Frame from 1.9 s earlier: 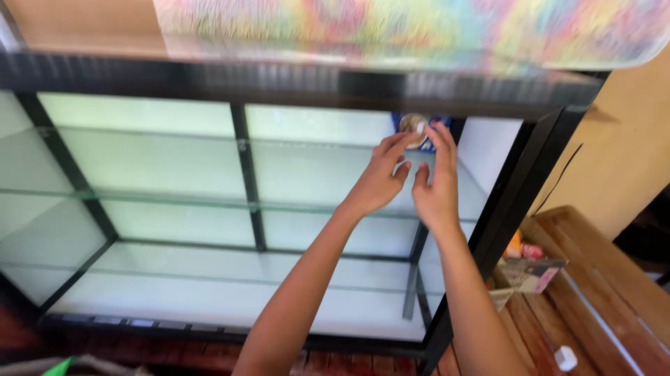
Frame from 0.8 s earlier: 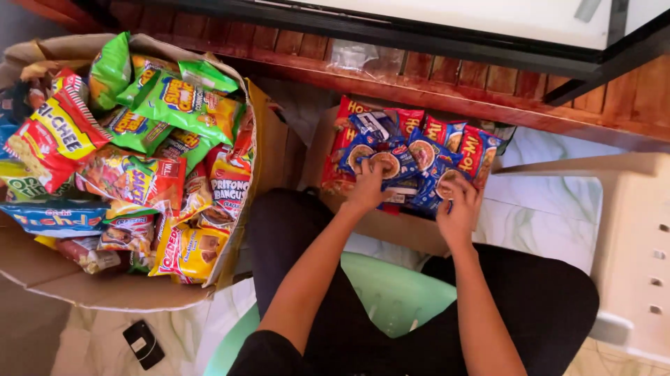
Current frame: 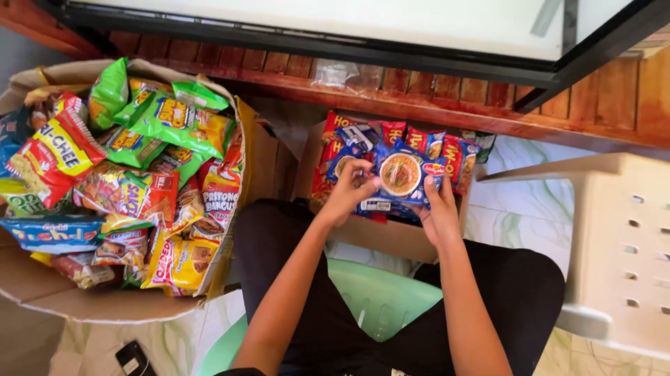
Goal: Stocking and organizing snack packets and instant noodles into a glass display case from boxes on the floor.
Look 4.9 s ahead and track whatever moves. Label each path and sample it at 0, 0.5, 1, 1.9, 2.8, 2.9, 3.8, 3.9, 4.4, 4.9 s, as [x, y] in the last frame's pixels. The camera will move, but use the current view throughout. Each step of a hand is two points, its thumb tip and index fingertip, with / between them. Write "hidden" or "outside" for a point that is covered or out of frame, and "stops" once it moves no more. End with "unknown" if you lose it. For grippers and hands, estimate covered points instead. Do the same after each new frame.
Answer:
blue instant noodle packet: [406, 175] [417, 162] [418, 118] [427, 95] outside outside hidden hidden hidden hidden
left hand: [384, 195]/[375, 175] [385, 159]/[377, 159] [384, 123]/[377, 125] [376, 81]/[366, 85] outside outside outside outside [371, 176]/[376, 163] [369, 187]/[377, 178]
right hand: [432, 177]/[429, 163] [450, 157]/[445, 151] [467, 111]/[460, 113] [492, 79]/[489, 76] unknown

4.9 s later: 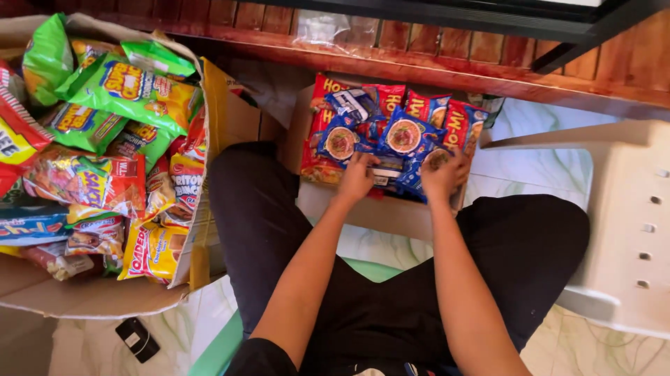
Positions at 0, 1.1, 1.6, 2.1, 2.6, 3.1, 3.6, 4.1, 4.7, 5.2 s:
blue instant noodle packet: [429, 169] [401, 151] [408, 140] [393, 134] hidden hidden hidden hidden hidden hidden
blue instant noodle packet: [408, 137] [408, 137] [408, 137] [408, 137] [408, 137] [408, 137] [408, 137] [408, 137] [402, 129] [399, 120]
left hand: [368, 171]/[375, 161] [365, 134]/[377, 140] [358, 134]/[359, 124] [361, 129]/[360, 130] unknown
right hand: [428, 160]/[458, 147] [447, 143]/[439, 138] [402, 156]/[406, 146] [431, 136]/[430, 131] unknown

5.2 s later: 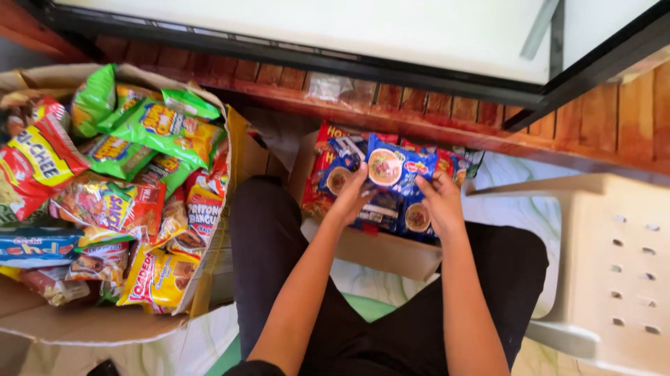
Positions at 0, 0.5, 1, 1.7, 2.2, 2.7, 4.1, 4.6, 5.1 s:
blue instant noodle packet: [398, 168] [404, 188] [407, 161] hidden outside outside hidden hidden hidden
blue instant noodle packet: [378, 212] [378, 212] [378, 212] hidden hidden hidden [377, 190] [404, 165] [400, 161]
left hand: [366, 167]/[375, 166] [385, 160]/[396, 155] [377, 129]/[376, 132] outside outside outside [362, 187]/[346, 171] [384, 158]/[367, 132] [366, 153]/[381, 154]
right hand: [419, 179]/[423, 178] [447, 160]/[444, 170] [446, 142]/[433, 138] unknown

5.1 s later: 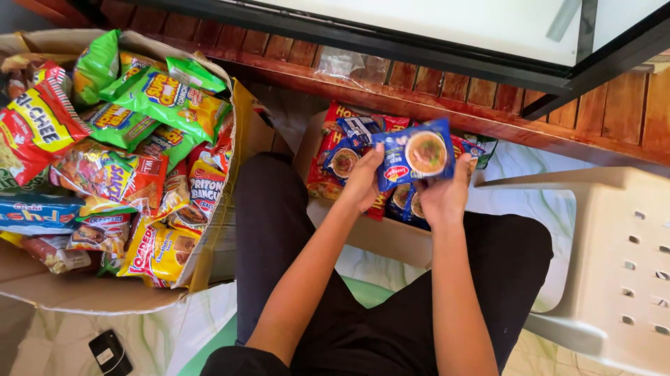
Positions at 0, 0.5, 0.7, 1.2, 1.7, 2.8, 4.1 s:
blue instant noodle packet: [415, 155] [402, 171] [407, 161] [410, 162] outside hidden hidden
blue instant noodle packet: [342, 162] [342, 162] [342, 162] [342, 162] [342, 162] hidden [359, 157]
left hand: [380, 145]/[395, 147] [377, 147]/[366, 135] [378, 149]/[375, 137] [371, 147]/[370, 150] outside unknown
right hand: [465, 154]/[441, 146] [415, 177]/[417, 159] [432, 166]/[432, 155] [447, 158]/[445, 153] outside unknown

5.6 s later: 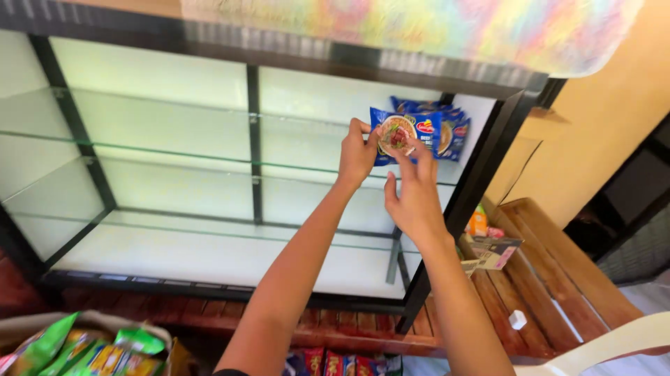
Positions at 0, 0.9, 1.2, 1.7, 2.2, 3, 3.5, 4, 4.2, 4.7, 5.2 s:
blue instant noodle packet: [405, 136] [440, 127] [440, 127] [440, 127] [440, 127] [440, 127] [440, 127] [440, 127] [440, 127] [440, 127] hidden
blue instant noodle packet: [294, 350] [294, 350] [294, 350] [294, 350] [294, 350] [316, 354] [321, 330] [310, 322] [317, 307] [372, 147] [428, 132]
left hand: [380, 127]/[368, 129] [403, 168]/[408, 150] [332, 262]/[344, 248] outside/[288, 346] outside/[294, 375] [300, 353]/[283, 335] [295, 327]/[296, 327] [275, 317]/[278, 319] [283, 293]/[276, 298] [354, 140]/[360, 126] [408, 142]/[417, 121]
right hand: [392, 174]/[393, 147] [402, 190]/[412, 157] [354, 269]/[347, 246] outside/[294, 370] outside [323, 347]/[337, 337] [351, 315]/[349, 320] [346, 310]/[348, 314] [357, 291]/[358, 295] [364, 195]/[360, 177] [403, 181]/[414, 149]

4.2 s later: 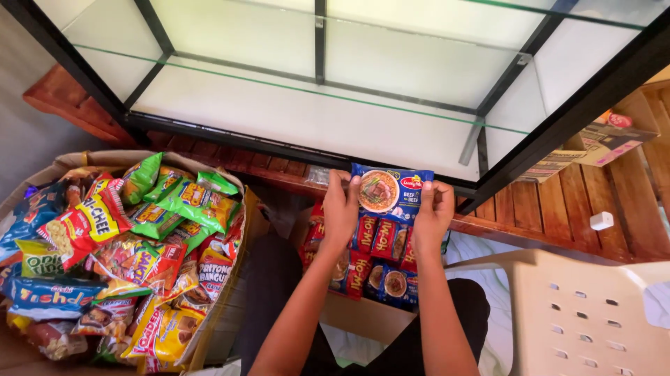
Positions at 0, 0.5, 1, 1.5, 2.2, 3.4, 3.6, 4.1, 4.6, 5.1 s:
blue instant noodle packet: [389, 193] outside outside outside outside outside outside outside hidden hidden
blue instant noodle packet: [396, 285] [396, 285] [396, 285] [396, 285] [404, 280] [385, 242] [395, 222] outside outside outside
left hand: [356, 176]/[347, 179] outside outside [471, 121]/[499, 93] [380, 275]/[382, 272] [353, 230]/[355, 233] [359, 211]/[361, 209] outside outside [533, 2]/outside
right hand: [432, 184]/[431, 188] [494, 65]/[499, 36] [531, 57]/[570, 5] [499, 127]/[519, 97] [408, 273]/[428, 260] [419, 237]/[410, 233] [436, 215]/[429, 214] [580, 34]/outside [560, 50]/outside outside

